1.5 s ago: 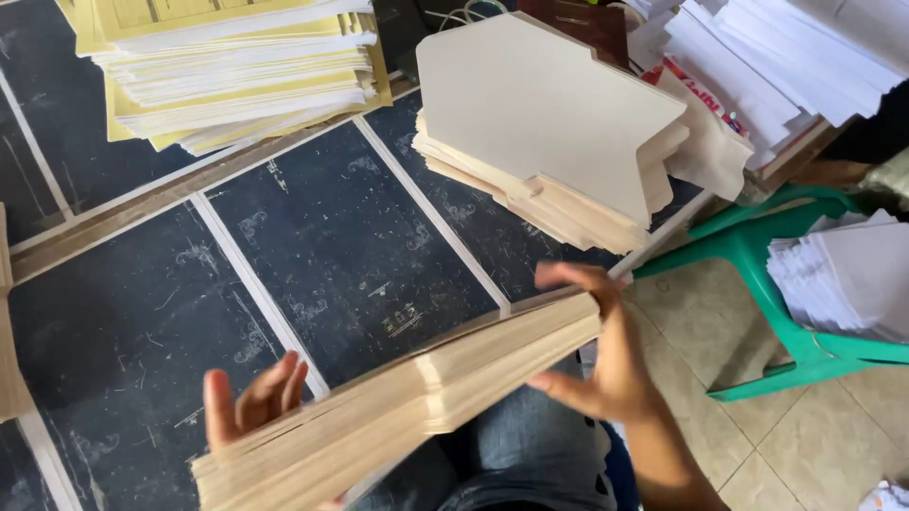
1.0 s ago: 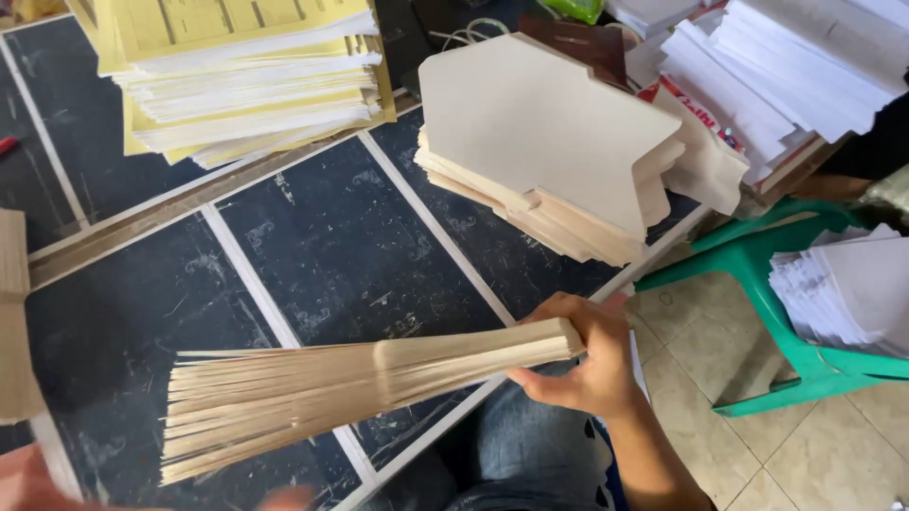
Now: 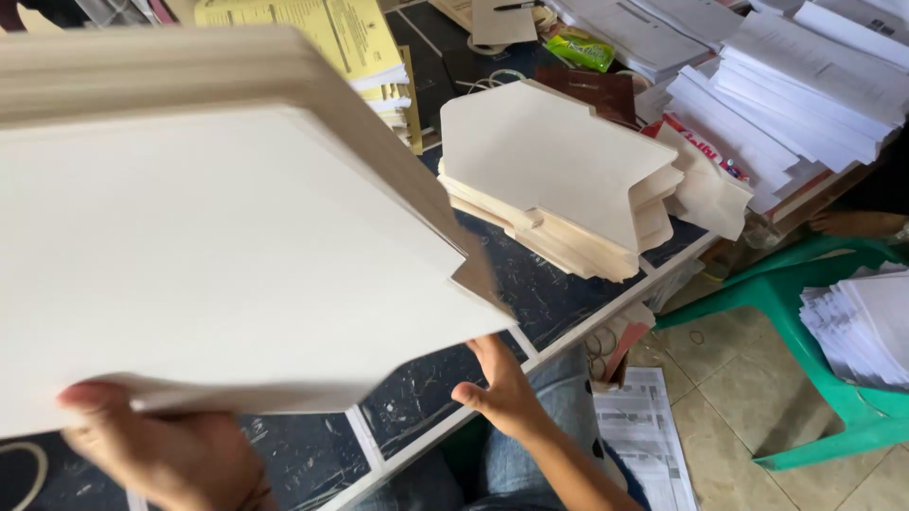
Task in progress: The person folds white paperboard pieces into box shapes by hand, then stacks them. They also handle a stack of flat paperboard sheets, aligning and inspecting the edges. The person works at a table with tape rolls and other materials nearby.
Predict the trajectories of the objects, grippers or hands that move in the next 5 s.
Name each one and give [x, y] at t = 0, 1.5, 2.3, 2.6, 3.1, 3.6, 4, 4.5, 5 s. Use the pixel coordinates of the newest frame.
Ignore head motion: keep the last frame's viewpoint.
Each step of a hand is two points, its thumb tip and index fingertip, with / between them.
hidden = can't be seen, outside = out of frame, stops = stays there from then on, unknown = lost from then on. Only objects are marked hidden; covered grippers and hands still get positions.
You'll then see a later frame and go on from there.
stack of white die-cut paperboard sheets: [227, 234] [376, 377] [343, 340] [345, 339] [344, 343] [344, 351] [345, 354] [352, 351] [358, 339]
left hand: [76, 407]/[90, 325] [310, 438]/[208, 377] [287, 410]/[248, 342] [364, 306]/[348, 270] [368, 322]/[364, 316] [373, 318]/[372, 315] [379, 318]/[364, 319] [379, 309]/[363, 307] [361, 332]/[370, 327]
right hand: [464, 390]/[471, 350] [480, 347]/[484, 258] [391, 362]/[388, 326] [380, 352]/[380, 323] [387, 350]/[387, 324] [391, 362]/[394, 344] [390, 367]/[397, 349] [391, 373]/[395, 348] [393, 349]/[392, 330]

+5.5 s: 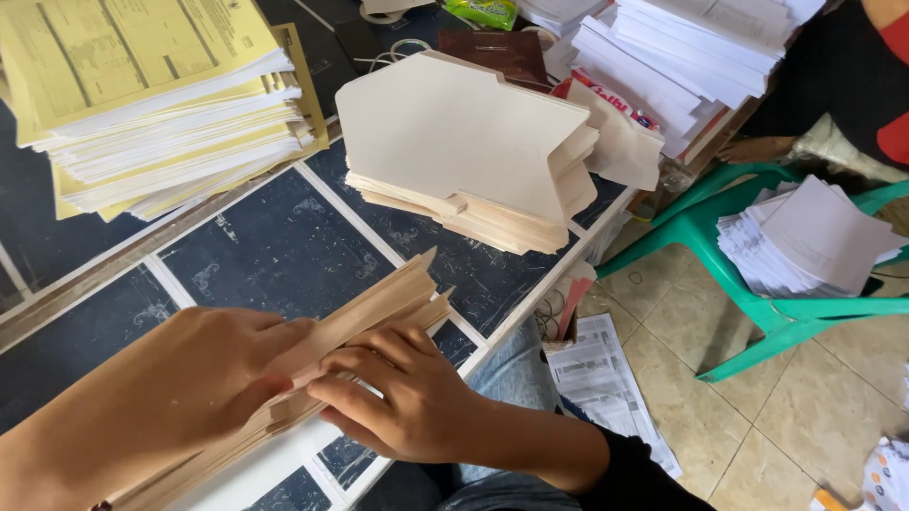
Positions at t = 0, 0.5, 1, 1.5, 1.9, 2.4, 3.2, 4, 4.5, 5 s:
stack of white die-cut paperboard sheets: [284, 390] [282, 387] [287, 415] [306, 441] [307, 414] [294, 398] [244, 420] [277, 393] [278, 400] [282, 404]
left hand: [314, 369]/[314, 371] [327, 453]/[277, 318] [286, 500]/[203, 387] outside/[44, 505] [235, 508]/[128, 465] [223, 487]/[115, 447] outside/[179, 393] [324, 334]/[285, 321] [323, 333]/[289, 324] [331, 336]/[296, 325]
right hand: [320, 401]/[314, 382] [383, 352]/[435, 298] [404, 374]/[408, 293] [404, 380]/[389, 281] [450, 357]/[506, 260] [407, 408]/[388, 297] [320, 386]/[320, 354] [339, 370]/[335, 346] [359, 389]/[351, 372] [353, 386]/[338, 364]

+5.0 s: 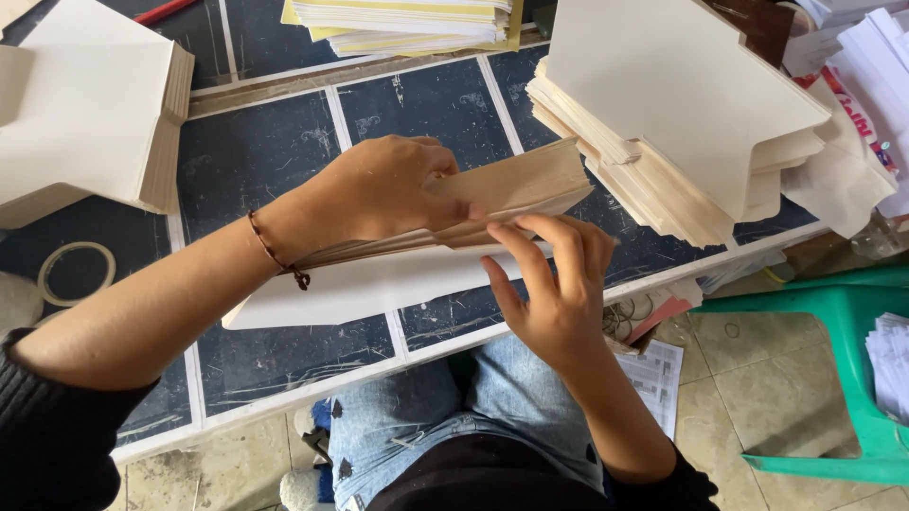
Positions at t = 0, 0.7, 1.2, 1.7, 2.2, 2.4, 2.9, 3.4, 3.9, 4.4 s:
stack of white die-cut paperboard sheets: [419, 241] [419, 256] [438, 245] [437, 239] [428, 267] [424, 253] [427, 320] [443, 349] [421, 337] [403, 333]
left hand: [483, 205]/[447, 186] [496, 224]/[453, 193] [422, 285]/[421, 237] [354, 305]/[341, 167] [316, 318]/[256, 230] [313, 293]/[253, 232] [326, 315]/[256, 268] [383, 306]/[375, 268] [382, 303]/[374, 269] [365, 273]/[364, 274]
right hand: [486, 255]/[490, 226] [480, 262]/[497, 231] [517, 259]/[534, 180] [524, 255]/[541, 171] [518, 286]/[536, 191] [505, 272]/[517, 239] [510, 287]/[518, 260] [505, 311]/[522, 306] [410, 274]/[403, 261] [398, 269]/[399, 266]

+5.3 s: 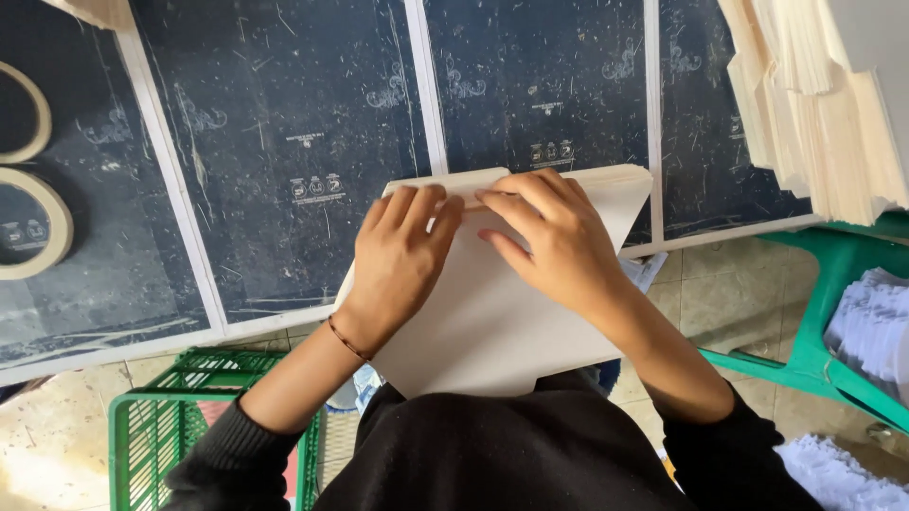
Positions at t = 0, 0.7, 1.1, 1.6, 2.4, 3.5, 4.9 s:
white paperboard piece: [486, 291] [482, 286] [480, 287] [483, 280] [312, 19] [313, 47] hidden
white paperboard piece: hidden hidden hidden hidden hidden [466, 286] [304, 41]
left hand: [459, 207]/[454, 203] [445, 213]/[451, 192] [441, 223]/[449, 203] [438, 206]/[443, 209] [327, 97]/[302, 65] [433, 233]/[435, 239] [439, 200]/[442, 191]
right hand: [488, 224]/[486, 199] [490, 212]/[489, 187] [485, 221]/[488, 194] [495, 207]/[493, 187] [488, 212]/[480, 183] [475, 221]/[482, 236] [490, 206]/[485, 183]

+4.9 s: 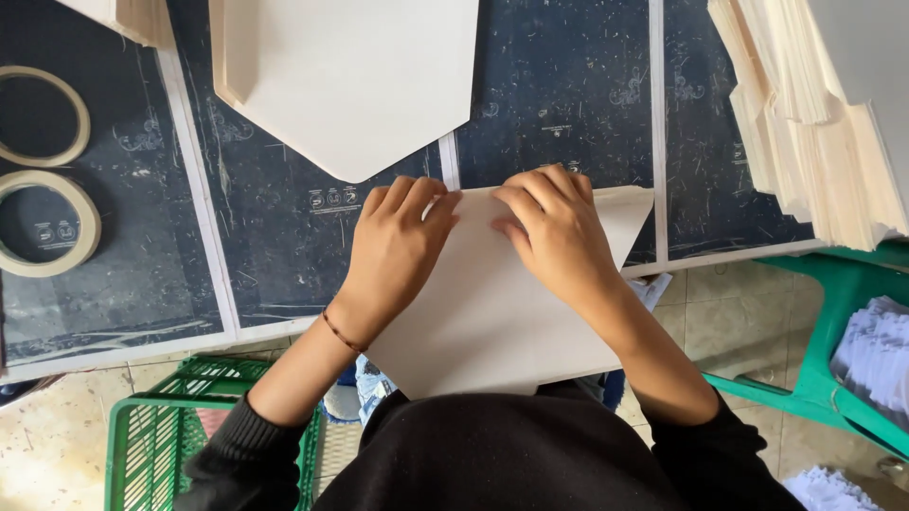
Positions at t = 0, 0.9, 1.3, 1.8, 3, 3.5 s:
stack of white die-cut paperboard sheets: [483, 294] [487, 291] [481, 336] [482, 294] [489, 292] [473, 375]
white paperboard piece: [483, 291] [482, 297] [564, 146] [358, 56] [354, 62] [354, 62]
white paperboard piece: hidden hidden hidden hidden [483, 299] [546, 255]
left hand: [451, 211]/[454, 203] [450, 260]/[447, 239] [368, 140]/[372, 136] [347, 112]/[334, 82] [460, 277]/[451, 246] [417, 206]/[432, 200]
right hand: [499, 219]/[495, 197] [493, 253]/[490, 234] [555, 280]/[537, 260] [501, 221]/[495, 201] [490, 250]/[490, 249] [566, 298]/[528, 285]

